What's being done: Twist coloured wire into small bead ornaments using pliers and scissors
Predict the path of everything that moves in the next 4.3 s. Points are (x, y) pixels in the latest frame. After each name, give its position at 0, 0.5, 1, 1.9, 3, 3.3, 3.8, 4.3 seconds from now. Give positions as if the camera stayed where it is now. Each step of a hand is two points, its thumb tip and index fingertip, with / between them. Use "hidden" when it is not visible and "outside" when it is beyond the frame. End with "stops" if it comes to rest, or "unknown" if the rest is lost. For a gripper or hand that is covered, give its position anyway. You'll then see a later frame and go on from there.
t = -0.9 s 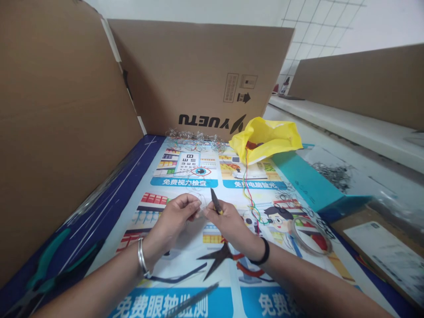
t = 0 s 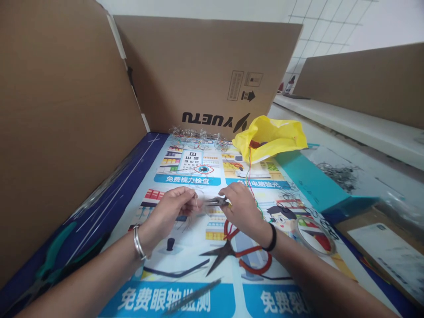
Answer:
left hand: (197, 190)/(198, 200) (199, 194)/(199, 205) (201, 195)/(199, 204) (201, 195)/(199, 203) (200, 194)/(198, 205) (202, 195)/(199, 206) (200, 194)/(199, 207) (202, 198)/(199, 209)
right hand: (220, 200)/(219, 199) (220, 197)/(222, 193) (220, 197)/(223, 196) (219, 197)/(225, 196) (223, 203)/(227, 206) (225, 210)/(228, 211) (222, 200)/(225, 201) (219, 200)/(225, 202)

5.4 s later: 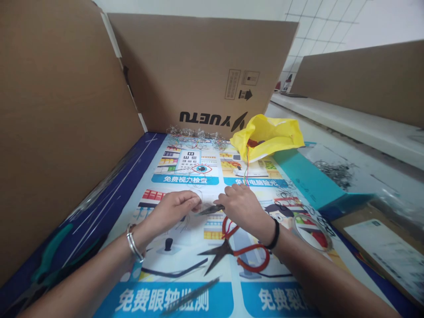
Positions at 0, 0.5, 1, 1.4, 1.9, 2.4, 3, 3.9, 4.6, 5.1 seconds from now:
needle-nose pliers: (213, 208) (215, 203) (211, 207) (212, 205) (209, 208) (208, 209) (210, 211) (209, 211) (208, 212) (210, 218)
left hand: (199, 200)/(201, 211) (196, 197)/(196, 205) (194, 198)/(191, 206) (197, 198)/(191, 206) (196, 194)/(194, 201) (199, 197)/(196, 205) (200, 200)/(198, 208) (201, 199)/(197, 207) (200, 203)/(197, 214) (204, 211)/(203, 220)
right hand: (218, 202)/(223, 204) (222, 199)/(224, 199) (216, 200)/(218, 198) (218, 203)/(218, 199) (215, 199)/(216, 190) (215, 200)/(216, 192) (216, 199)/(218, 196) (217, 199)/(220, 199) (216, 205)/(220, 208) (221, 214)/(222, 216)

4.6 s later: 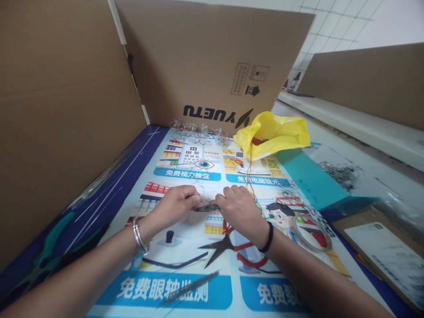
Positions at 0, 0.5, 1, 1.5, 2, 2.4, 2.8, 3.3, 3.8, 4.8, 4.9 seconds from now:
needle-nose pliers: (210, 207) (211, 213) (220, 193) (221, 191) (220, 192) (219, 192) (220, 192) stops
left hand: (204, 197)/(199, 208) (207, 206)/(206, 214) (199, 196)/(192, 206) (206, 211)/(206, 210) (179, 196)/(172, 202) (173, 201)/(170, 205) (162, 207)/(160, 213) (165, 197)/(165, 202) (166, 201)/(164, 207) (176, 195)/(176, 199) (181, 195)/(181, 198)
right hand: (218, 200)/(222, 204) (223, 210)/(223, 212) (224, 194)/(223, 194) stops

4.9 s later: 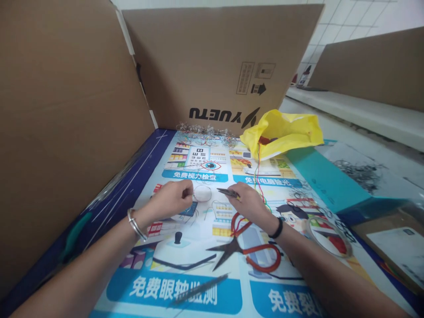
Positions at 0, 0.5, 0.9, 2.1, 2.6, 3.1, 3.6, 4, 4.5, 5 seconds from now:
needle-nose pliers: (230, 193) (225, 200) (223, 200) (219, 204) (219, 204) (218, 205) (221, 208) (219, 205) stops
thin silver wire piece: (195, 197) (210, 206) (211, 206) (204, 205) (205, 205) (204, 202) stops
left hand: (188, 197)/(188, 200) (205, 205)/(206, 207) (212, 197)/(214, 205) (206, 190)/(202, 200) stops
right hand: (229, 195)/(228, 197) (216, 207)/(218, 212) (213, 206)/(218, 214) (227, 195)/(227, 191) (225, 195)/(229, 193) (223, 196)/(231, 199) (228, 209)/(232, 210) (228, 202)/(231, 201) (224, 197)/(231, 199) (223, 198)/(229, 201)

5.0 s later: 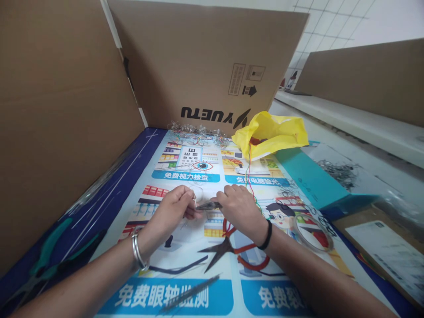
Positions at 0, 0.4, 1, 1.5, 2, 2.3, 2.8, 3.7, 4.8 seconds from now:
left hand: (196, 193)/(194, 201) (196, 192)/(194, 200) (195, 194)/(193, 202) (193, 194)/(190, 202) (199, 197)/(194, 207) (200, 198)/(196, 208) (199, 200)/(195, 208) (194, 195)/(193, 204) (170, 190)/(170, 195)
right hand: (214, 199)/(221, 201) (216, 202)/(221, 204) (222, 203)/(223, 203) (217, 198)/(221, 196) (213, 200)/(217, 196) (216, 199)/(217, 198) (217, 198)/(217, 199) (217, 210)/(218, 210) (218, 205)/(219, 203)

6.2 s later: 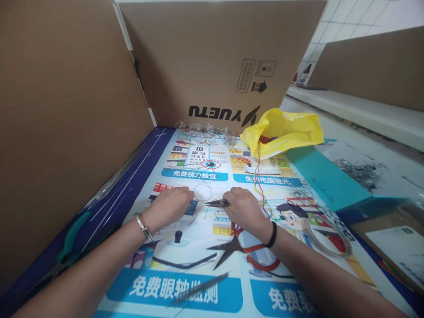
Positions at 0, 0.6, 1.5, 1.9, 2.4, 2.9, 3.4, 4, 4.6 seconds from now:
needle-nose pliers: (219, 203) (223, 199) (228, 196) (225, 197) (222, 201) stops
thin silver wire piece: hidden (198, 198) (214, 208) (212, 209) (207, 205) (207, 204) (208, 204) (207, 203) (206, 199)
left hand: (187, 199)/(188, 204) (192, 197)/(191, 201) (214, 198)/(210, 204) (211, 195)/(210, 204) (204, 187)/(205, 191) (202, 189)/(203, 192) (205, 192)/(204, 194) (204, 189)/(204, 193) (204, 187)/(205, 192)
right hand: (227, 204)/(226, 202) (226, 201)/(225, 202) (214, 207)/(219, 213) (213, 205)/(217, 213) (229, 192)/(229, 187) (229, 191)/(230, 186) (228, 191)/(230, 187) (228, 192)/(230, 191) (226, 193)/(233, 195)

